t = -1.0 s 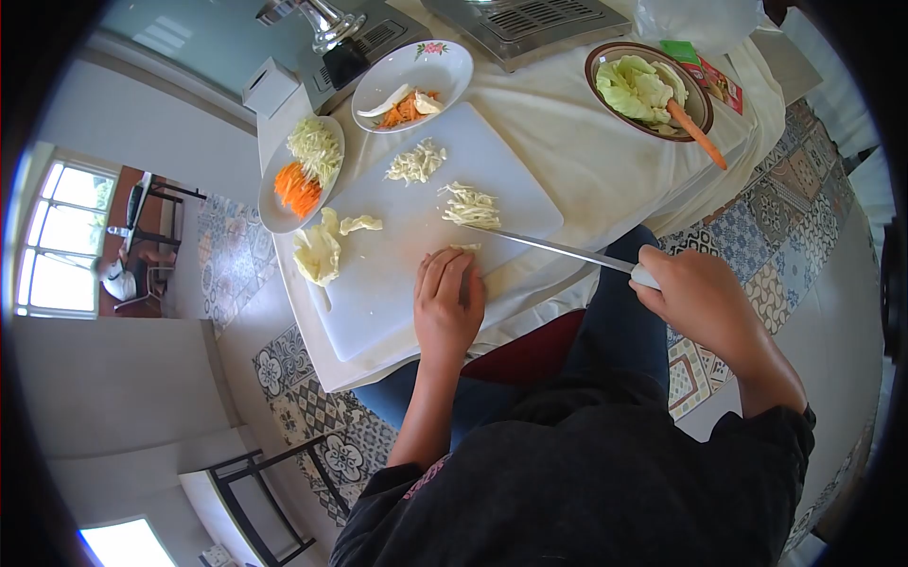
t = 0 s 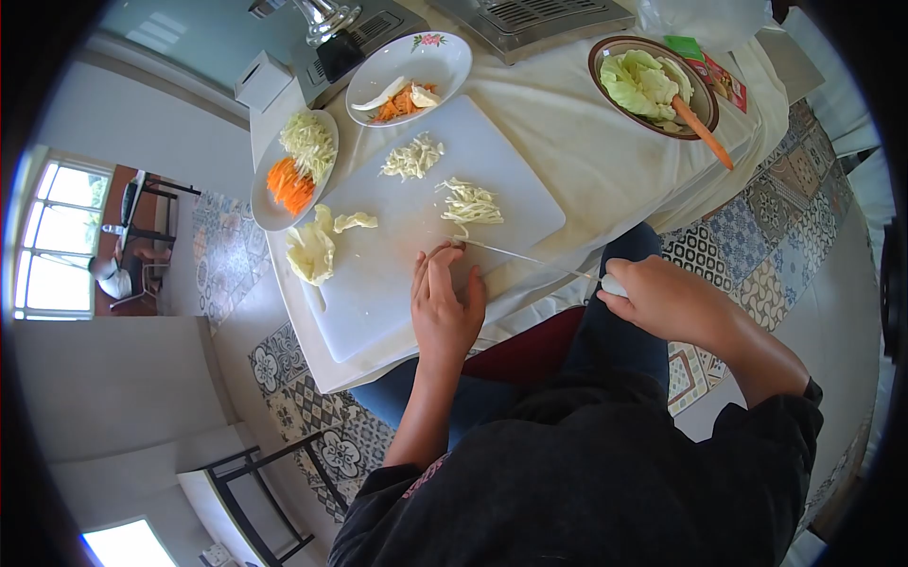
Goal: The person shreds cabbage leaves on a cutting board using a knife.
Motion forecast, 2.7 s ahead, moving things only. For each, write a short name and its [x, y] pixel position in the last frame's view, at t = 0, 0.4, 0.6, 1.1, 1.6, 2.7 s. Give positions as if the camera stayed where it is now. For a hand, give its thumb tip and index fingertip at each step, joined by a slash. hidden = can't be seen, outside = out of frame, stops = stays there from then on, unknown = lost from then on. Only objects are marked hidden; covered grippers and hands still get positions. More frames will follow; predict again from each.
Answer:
kitchen knife with white handle: [546, 264] [507, 253] [525, 257] [521, 225] [514, 227] [534, 157]
left hand: [470, 271]/[458, 252] [470, 271]/[459, 255] [470, 271]/[463, 256] [487, 256]/[472, 228] [461, 238]/[452, 207] [431, 229]/[418, 216]
right hand: [604, 298]/[622, 291] [577, 285]/[592, 271] [599, 290]/[616, 273] [588, 266]/[609, 258] [583, 265]/[596, 250] [592, 203]/[611, 183]

